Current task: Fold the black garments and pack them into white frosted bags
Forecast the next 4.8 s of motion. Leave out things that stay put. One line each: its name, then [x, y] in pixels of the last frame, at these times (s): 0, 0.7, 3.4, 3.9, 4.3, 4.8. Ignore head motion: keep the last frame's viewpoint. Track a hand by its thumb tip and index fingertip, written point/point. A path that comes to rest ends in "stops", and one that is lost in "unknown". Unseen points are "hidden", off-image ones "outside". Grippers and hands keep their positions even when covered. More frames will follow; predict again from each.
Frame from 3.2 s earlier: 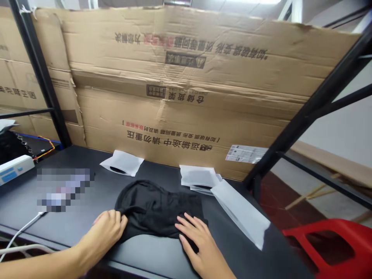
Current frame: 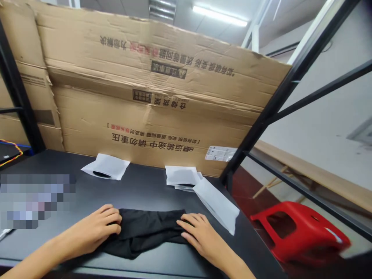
black garment: [148, 230] [153, 226] hidden hidden [245, 237] [149, 190]
white frosted bag: [217, 203] [217, 203] [217, 203] [216, 205] [155, 187] [157, 176]
left hand: [110, 224]/[118, 233] [155, 252]/[162, 242] [193, 199]/[200, 200] [206, 199]/[210, 196] [149, 192]/[154, 192] [150, 182]/[152, 187]
right hand: [187, 231]/[178, 223] [193, 223]/[193, 212] unknown

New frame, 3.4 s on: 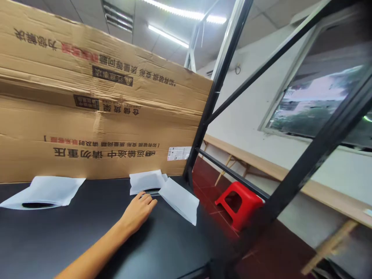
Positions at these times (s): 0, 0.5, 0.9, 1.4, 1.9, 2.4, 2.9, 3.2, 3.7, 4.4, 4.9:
black garment: hidden hidden [192, 226] [104, 206] [114, 214] [113, 204] hidden hidden hidden hidden hidden
white frosted bag: [180, 199] [177, 202] [115, 200] [118, 187] [101, 199] [93, 215] [100, 209] [102, 213] [111, 213] [108, 223] [107, 229]
left hand: [152, 203]/[159, 202] [165, 199]/[169, 195] [105, 209]/[113, 206] [105, 196]/[109, 201] [113, 205]/[118, 193] [103, 197]/[108, 189] [100, 197]/[105, 188] [104, 202]/[111, 191] [108, 201]/[110, 190] [103, 197]/[104, 197] [111, 201]/[113, 205]

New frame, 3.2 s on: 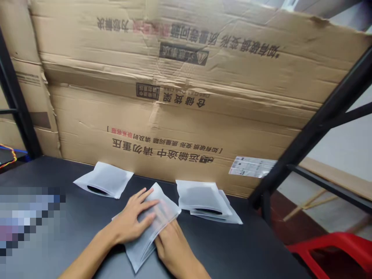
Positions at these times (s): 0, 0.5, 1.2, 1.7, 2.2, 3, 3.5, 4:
white frosted bag: [148, 226] [158, 230] [158, 253] [159, 262] [161, 258] [146, 189] [105, 173] [100, 176]
white frosted bag: [199, 197] [199, 197] [199, 197] [199, 197] [199, 197] [199, 197] [198, 197] [196, 189]
left hand: [152, 214]/[160, 200] [157, 215]/[157, 199] [153, 210]/[153, 208] [163, 219]/[162, 223] [156, 206]/[157, 211] [145, 190]/[148, 194] [105, 176]/[100, 179] [123, 178]/[91, 162]
right hand: [154, 231]/[144, 216] [173, 203]/[172, 199] [169, 209]/[166, 205] [163, 217]/[162, 223] [163, 225]/[163, 224] [164, 207]/[161, 209] [198, 206]/[196, 195] [206, 198]/[198, 188]

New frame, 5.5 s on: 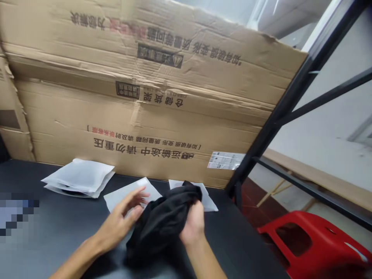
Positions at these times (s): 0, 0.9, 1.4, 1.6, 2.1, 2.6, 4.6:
black garment: [163, 221] [145, 246] [153, 253] [150, 253] [162, 249] [161, 260] [160, 273]
left hand: [139, 206]/[146, 190] [142, 199]/[140, 212] [124, 202]/[123, 210] [125, 210]/[130, 201] [132, 202]/[135, 195] [131, 267]/[147, 250] [111, 257]/outside
right hand: [188, 185]/[181, 192] [169, 271]/[166, 258] [209, 232]/[207, 239] [192, 243]/[187, 224] [208, 231]/[196, 224] outside/[184, 241] outside

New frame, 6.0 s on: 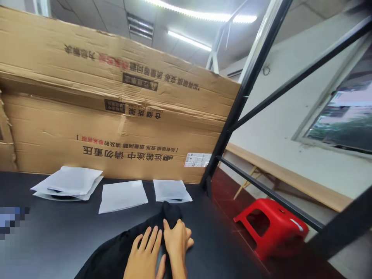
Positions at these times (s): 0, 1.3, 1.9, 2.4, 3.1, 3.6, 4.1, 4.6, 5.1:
black garment: [137, 248] [130, 252] [120, 252] [146, 235] [133, 193] [127, 210] hidden hidden hidden
white frosted bag: [123, 196] [123, 196] [123, 196] [123, 196] [116, 197] [128, 188] [131, 191] [119, 188] [119, 187]
left hand: [159, 252]/[164, 231] [118, 262]/[124, 240] [96, 267]/[104, 235] [145, 245]/[140, 212] [120, 198]/[123, 204] [116, 204]/[127, 195] [115, 210]/[134, 194] [110, 201]/[118, 186] [118, 201]/[125, 189]
right hand: [169, 218]/[170, 219] [153, 236]/[151, 231] [110, 278]/[108, 246] unknown

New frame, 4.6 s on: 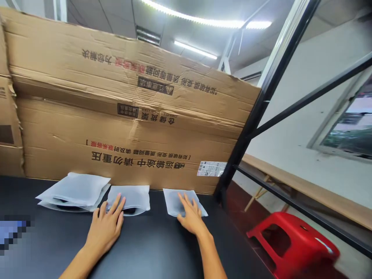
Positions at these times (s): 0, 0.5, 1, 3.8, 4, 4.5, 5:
white frosted bag: [128, 199] [128, 198] [128, 199] [135, 201] stops
black garment: hidden hidden hidden [182, 248] [160, 251] [158, 249] [158, 270]
left hand: [118, 214]/[126, 196] [127, 215]/[134, 200] [127, 216]/[134, 203] [151, 205]/[152, 207] [155, 208]/[154, 216] [129, 231]/[133, 222] [123, 221]/[126, 208]
right hand: [181, 207]/[178, 192] [191, 212]/[183, 209] [196, 218]/[188, 206] unknown

